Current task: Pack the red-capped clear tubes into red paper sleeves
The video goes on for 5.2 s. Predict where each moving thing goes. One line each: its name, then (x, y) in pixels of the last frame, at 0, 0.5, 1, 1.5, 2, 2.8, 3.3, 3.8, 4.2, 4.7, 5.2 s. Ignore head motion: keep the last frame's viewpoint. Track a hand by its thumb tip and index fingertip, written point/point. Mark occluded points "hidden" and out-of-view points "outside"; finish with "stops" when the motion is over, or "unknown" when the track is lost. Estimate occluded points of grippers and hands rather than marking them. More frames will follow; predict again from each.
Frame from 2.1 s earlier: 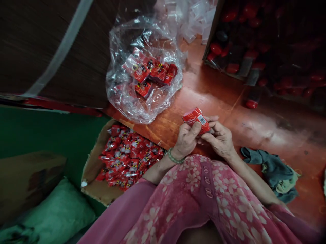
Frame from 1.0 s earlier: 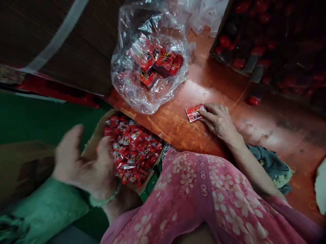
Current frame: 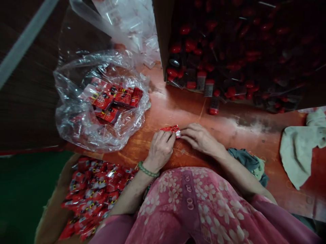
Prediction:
red-capped clear tube: (214, 106) (209, 108) (194, 127) (192, 140) (192, 146) (191, 146) (196, 148) (194, 149) (189, 145) (183, 141) (189, 141)
red paper sleeve: (171, 129) (172, 130) (175, 133) (176, 144) (177, 149) (177, 148) (181, 153) (181, 152) (172, 147) (176, 149) (174, 149)
left hand: (172, 139)/(177, 131) (178, 136)/(176, 137) (178, 136)/(176, 137) (182, 144)/(180, 145) (185, 151)/(184, 147) (185, 150)/(187, 147) (189, 152)/(191, 151) (189, 152)/(190, 152) (179, 152)/(181, 138) (180, 154)/(179, 140) (182, 152)/(177, 133)
right hand: (185, 134)/(179, 133) (212, 110)/(207, 107) (197, 131)/(192, 125) (197, 144)/(188, 138) (194, 149)/(186, 147) (191, 150)/(184, 149) (195, 152)/(190, 152) (192, 154)/(188, 152) (189, 149)/(185, 145) (183, 143)/(182, 139) (180, 151)/(184, 145)

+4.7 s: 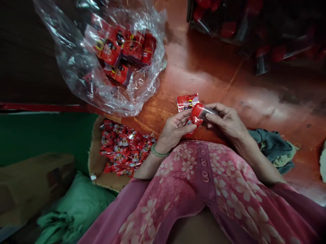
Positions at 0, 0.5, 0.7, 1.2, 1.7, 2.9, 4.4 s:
red-capped clear tube: (203, 113) (212, 113) (209, 114) (218, 113) (218, 110) (219, 123) (218, 131)
red paper sleeve: (194, 121) (191, 120) (193, 120) (197, 119) (198, 121) (198, 129) (203, 132)
left hand: (199, 127)/(198, 111) (201, 125)/(195, 103) (200, 125)/(197, 102) (198, 123)/(198, 121) (200, 125)/(200, 121) (205, 133)/(200, 136) (210, 138)/(201, 139)
right hand: (204, 115)/(202, 110) (199, 123)/(203, 117) (196, 124)/(200, 120) (200, 120)/(204, 119) (201, 118)/(204, 118) (206, 129)/(202, 125) (212, 138)/(210, 138)

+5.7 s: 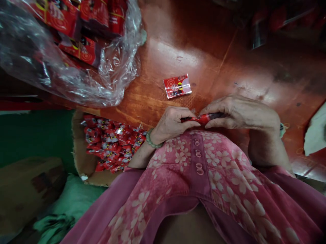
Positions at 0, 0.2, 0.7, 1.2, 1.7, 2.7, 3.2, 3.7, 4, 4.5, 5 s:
red-capped clear tube: (208, 118) (208, 118) (208, 113) (210, 114) (211, 119) (200, 83) (197, 82) (196, 75) (186, 77) (189, 85) (56, 170)
red paper sleeve: (194, 119) (193, 119) (192, 116) (195, 116) (195, 119) (182, 62) (182, 66) (189, 70) (182, 75) (189, 85) (56, 173)
left hand: (203, 126)/(197, 123) (203, 126)/(198, 123) (202, 121)/(200, 118) (207, 121)/(203, 120) (206, 124)/(202, 124) (196, 83)/(192, 83) (197, 77)/(192, 79) (201, 78)/(203, 85) (197, 74)/(207, 75) (206, 90)/(215, 86) (74, 166)/(56, 155)

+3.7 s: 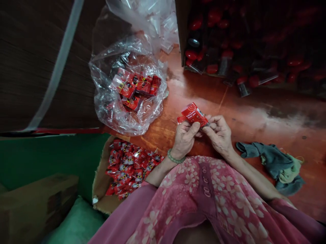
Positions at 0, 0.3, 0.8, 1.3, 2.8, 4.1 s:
red-capped clear tube: (199, 118) (192, 119) (194, 124) (96, 183) hidden hidden
red paper sleeve: (194, 115) (189, 118) (194, 124) (95, 185) hidden hidden
red-capped clear tube: (262, 79) (262, 79) (262, 79) (262, 79) hidden (210, 136)
red paper sleeve: hidden hidden hidden (186, 122) (189, 121) (194, 137)
left hand: (201, 121)/(205, 123) (198, 120)/(207, 117) (205, 128)/(213, 124) (106, 181)/(99, 170) (191, 123)/(191, 123) (202, 137)/(199, 137)
right hand: (201, 128)/(208, 124) (201, 128)/(203, 127) (199, 135)/(199, 130) (192, 132)/(191, 121) unknown

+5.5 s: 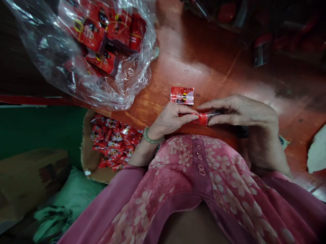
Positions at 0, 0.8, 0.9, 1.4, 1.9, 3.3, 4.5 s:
red-capped clear tube: (209, 118) (204, 106) (202, 104) (196, 93) (194, 97) (190, 92) (84, 138)
red paper sleeve: (190, 117) (190, 103) (190, 99) (185, 86) (176, 81) (184, 89) (83, 138)
left hand: (199, 117)/(201, 118) (193, 110)/(195, 102) (189, 108)/(189, 106) (199, 91)/(195, 98) (192, 82)/(193, 85) (192, 87)/(198, 91) (144, 132)/(144, 119)
right hand: (206, 125)/(193, 112) (204, 106)/(196, 100) (204, 103)/(197, 96) (198, 91)/(196, 87) (194, 97)/(193, 90) (194, 98)/(196, 91) (189, 104)/(185, 98)

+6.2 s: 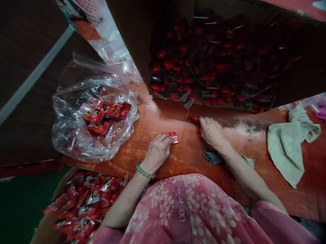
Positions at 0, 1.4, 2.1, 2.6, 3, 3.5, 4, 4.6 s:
red-capped clear tube: (198, 121) (186, 152) (179, 154) (177, 152) (173, 147) (165, 142) (162, 140) (158, 138)
red paper sleeve: (171, 137) (174, 152) (175, 155) (172, 153) (162, 143) (159, 132) (154, 129) (152, 126)
left hand: (172, 140)/(173, 142) (179, 153)/(177, 153) (180, 157)/(179, 156) (179, 156)/(178, 156) (169, 146)/(167, 132) (165, 140)/(170, 141) (158, 136)/(165, 134) (158, 135)/(163, 136)
right hand: (203, 125)/(199, 120) (197, 153)/(190, 150) (188, 155)/(187, 156) (184, 153)/(181, 153) (178, 149)/(174, 146) (168, 145)/(169, 141) (165, 144)/(167, 139) (164, 141)/(166, 138)

